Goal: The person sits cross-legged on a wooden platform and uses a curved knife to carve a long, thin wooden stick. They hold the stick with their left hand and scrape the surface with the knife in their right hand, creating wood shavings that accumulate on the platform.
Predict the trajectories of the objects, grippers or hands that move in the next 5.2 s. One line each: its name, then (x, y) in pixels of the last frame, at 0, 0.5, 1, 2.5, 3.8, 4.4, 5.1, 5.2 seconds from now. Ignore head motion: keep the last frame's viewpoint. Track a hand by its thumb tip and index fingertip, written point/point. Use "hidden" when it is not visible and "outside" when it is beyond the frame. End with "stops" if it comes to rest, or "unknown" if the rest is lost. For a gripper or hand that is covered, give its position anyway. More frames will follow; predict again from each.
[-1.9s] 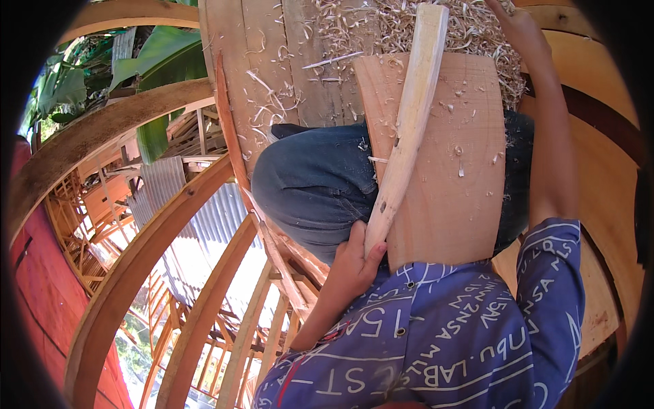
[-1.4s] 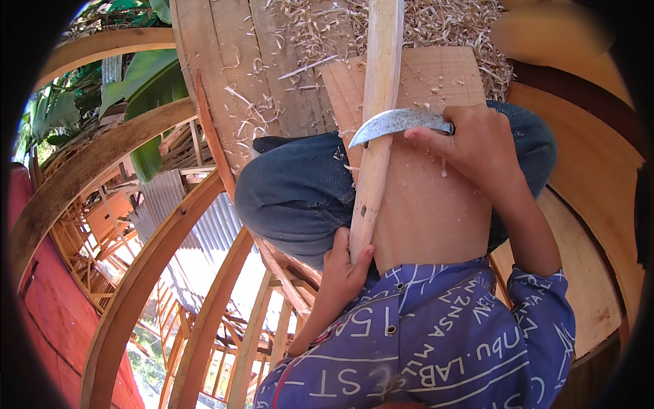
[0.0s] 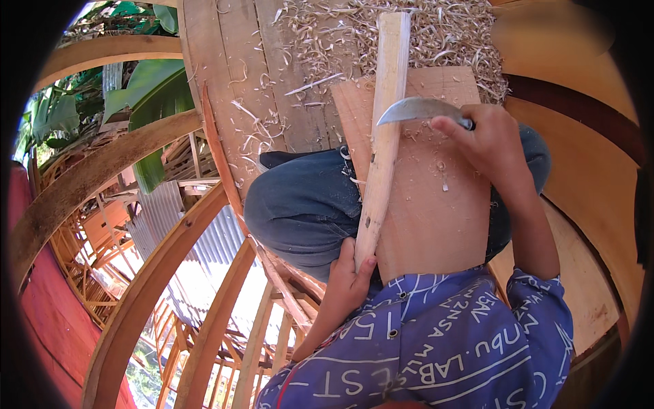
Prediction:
long wooden stick with slots: (386, 143) (383, 156) (386, 156) (383, 157) (363, 158) (369, 160) (362, 157) (360, 157)
curved carving knife: (433, 108) (425, 128) (439, 68) (433, 90) (414, 87) (424, 21) (412, 85) (407, 81)
left hand: (373, 255)/(362, 249) (369, 258)/(365, 245) (369, 258)/(366, 244) (366, 261)/(367, 244) (344, 257)/(353, 265) (348, 258)/(357, 265) (330, 256)/(348, 269) (329, 254)/(349, 269)
right hand: (436, 117)/(472, 128) (427, 141)/(460, 144) (438, 80)/(477, 91) (428, 106)/(465, 108) (412, 103)/(449, 101) (433, 37)/(472, 52) (405, 103)/(446, 103) (401, 95)/(446, 93)

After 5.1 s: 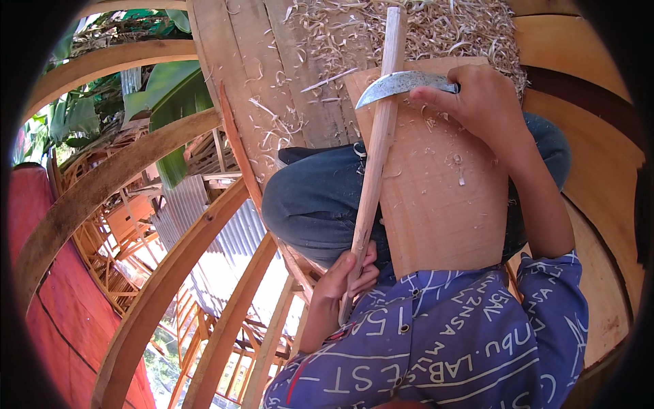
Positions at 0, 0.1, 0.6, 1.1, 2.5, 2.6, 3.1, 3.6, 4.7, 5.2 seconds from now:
long wooden stick with slots: (376, 155) (374, 155) (389, 157) (363, 160) (398, 209) (406, 208) (417, 209) (442, 131) (527, 151) (529, 157)
curved carving knife: (421, 81) (415, 76) (452, 72) (487, 71) (515, 170) (484, 208) (589, 101) (538, 143) (537, 120) (569, 172)
left hand: (345, 253)/(365, 266) (344, 252)/(365, 265) (346, 255)/(366, 268) (343, 268)/(355, 268) (376, 338)/(375, 322) (384, 337)/(379, 321) (391, 339)/(386, 320) (419, 259)/(389, 249) (500, 256)/(493, 218) (486, 246)/(477, 215)
right hand: (414, 101)/(458, 97) (409, 92)/(457, 86) (450, 2)/(483, 23) (486, 96)/(494, 104) (534, 198)/(533, 179) (491, 234)/(512, 205) (582, 114)/(566, 130) (526, 154)/(525, 170) (521, 138)/(525, 152) (529, 188)/(533, 194)

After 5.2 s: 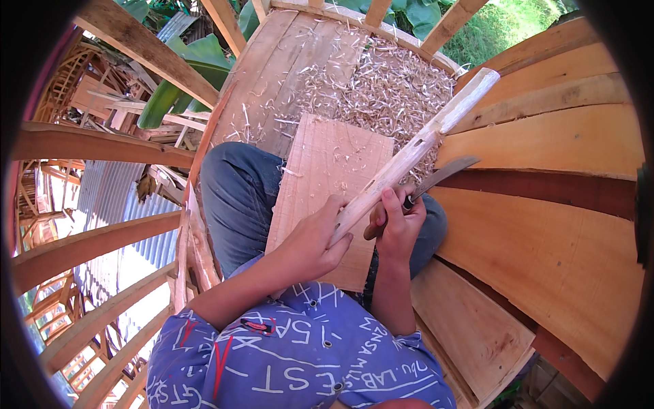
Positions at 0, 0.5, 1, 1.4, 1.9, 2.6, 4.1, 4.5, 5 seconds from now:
long wooden stick with slots: (393, 172) (379, 169) (354, 175) (351, 184) (338, 173) (333, 173) stops
curved carving knife: (425, 186) (377, 196) (392, 186) (391, 181) (382, 186) (342, 196) (357, 179) (355, 181) (328, 197)
left hand: (349, 235)/(347, 206) (342, 238)/(336, 210) (314, 243)/(310, 213) (295, 249)/(298, 227) (281, 240)/(286, 221) (269, 238)/(271, 225) (273, 229)/(268, 223) stops
right hand: (389, 189)/(395, 203) (368, 207)/(367, 215) (382, 222)/(380, 211) (382, 224)/(384, 202) (373, 223)/(376, 206) (350, 229)/(346, 211) (354, 208)/(351, 204) (345, 212)/(348, 199) (333, 221)/(340, 238)

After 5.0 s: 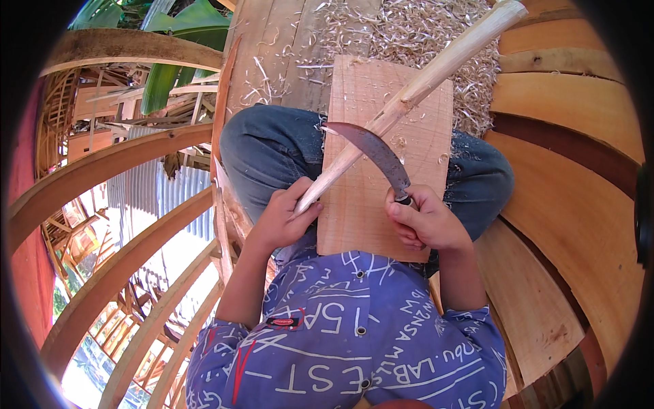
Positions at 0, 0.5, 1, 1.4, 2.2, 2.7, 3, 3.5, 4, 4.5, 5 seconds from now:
long wooden stick with slots: (380, 125) (385, 128) (361, 109) (381, 127) (379, 121) (390, 127) (387, 127) (371, 108) (391, 127) (360, 109) (374, 100)
curved carving knife: (387, 164) (384, 166) (481, 135) (417, 128) (489, 113) (421, 123) (417, 121) (515, 111) (422, 121) (516, 121) (438, 158)
left hand: (321, 204)/(316, 197) (322, 203)/(318, 194) (320, 199)/(313, 194) (326, 203)/(320, 196) (326, 195)/(322, 190) (332, 200)/(320, 195) (331, 200)/(323, 193) (327, 200)/(326, 200) (334, 205)/(325, 198) (318, 207)/(308, 209) (333, 209)/(317, 209)
right hand: (398, 196)/(405, 213) (393, 195)/(400, 210) (433, 158)/(430, 167) (398, 185)/(398, 197) (449, 141)/(446, 154) (409, 159)/(407, 172) (397, 155)/(397, 166) (471, 140)/(466, 152) (409, 158)/(409, 170) (481, 149)/(477, 158) (424, 221)/(423, 229)

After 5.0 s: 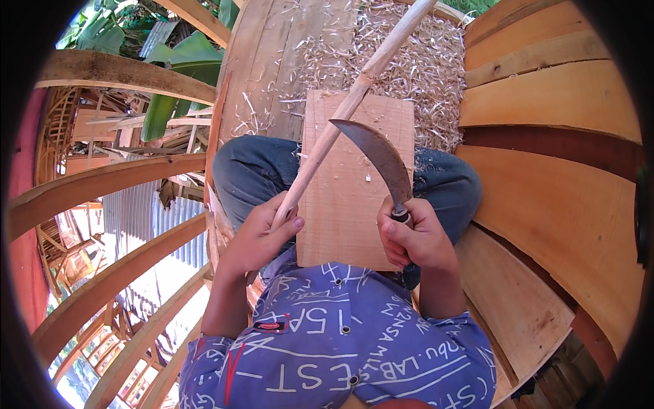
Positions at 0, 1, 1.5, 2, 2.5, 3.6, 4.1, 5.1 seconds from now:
long wooden stick with slots: (335, 125) (378, 137) (358, 154) (341, 140) (331, 141) (346, 155) (350, 159) (352, 165)
curved carving knife: (389, 167) (376, 195) (401, 166) (404, 191) (349, 204) (364, 209) (372, 205) (379, 198)
left hand: (305, 219)/(292, 221) (332, 235)/(322, 229) (334, 234)/(323, 208) (333, 226)/(326, 196) (332, 235)/(324, 203) (341, 243)/(331, 213) (343, 249)/(332, 215) (346, 254)/(333, 219)
right hand: (381, 222)/(383, 231) (375, 250)/(384, 249) (419, 200)/(390, 198) (387, 197)/(396, 189) (347, 215)/(378, 204) (354, 228)/(399, 210) (363, 221)/(407, 207) (370, 212)/(415, 200)

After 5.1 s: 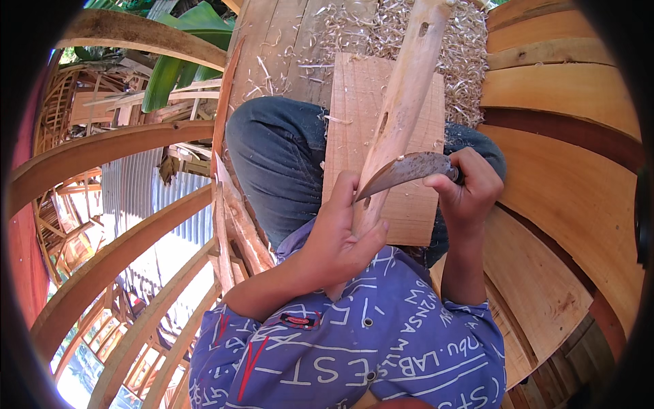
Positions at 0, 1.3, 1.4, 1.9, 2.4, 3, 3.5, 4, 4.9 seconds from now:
long wooden stick with slots: (394, 128) (394, 144) (418, 168) (412, 141) (406, 142) (417, 167) (409, 142) (417, 158) (399, 133)
curved carving knife: (420, 166) (458, 133) (490, 119) (432, 161) (441, 146) (512, 108) (433, 151) (466, 125) (425, 147)
left hand: (384, 224)/(372, 185) (391, 230)/(371, 199) (395, 237)/(379, 206) (402, 223)/(381, 189) (399, 228)/(377, 196) (399, 244)/(383, 211) (396, 223)/(377, 193) (399, 240)/(384, 211) (382, 230)/(377, 202)
right hand: (414, 179)/(453, 171) (460, 144)/(479, 160) (480, 135)/(491, 157) (428, 171)/(461, 173) (435, 154)/(467, 158) (506, 118)/(504, 148) (438, 158)/(455, 168) (473, 128)/(487, 146) (417, 159)/(450, 165)

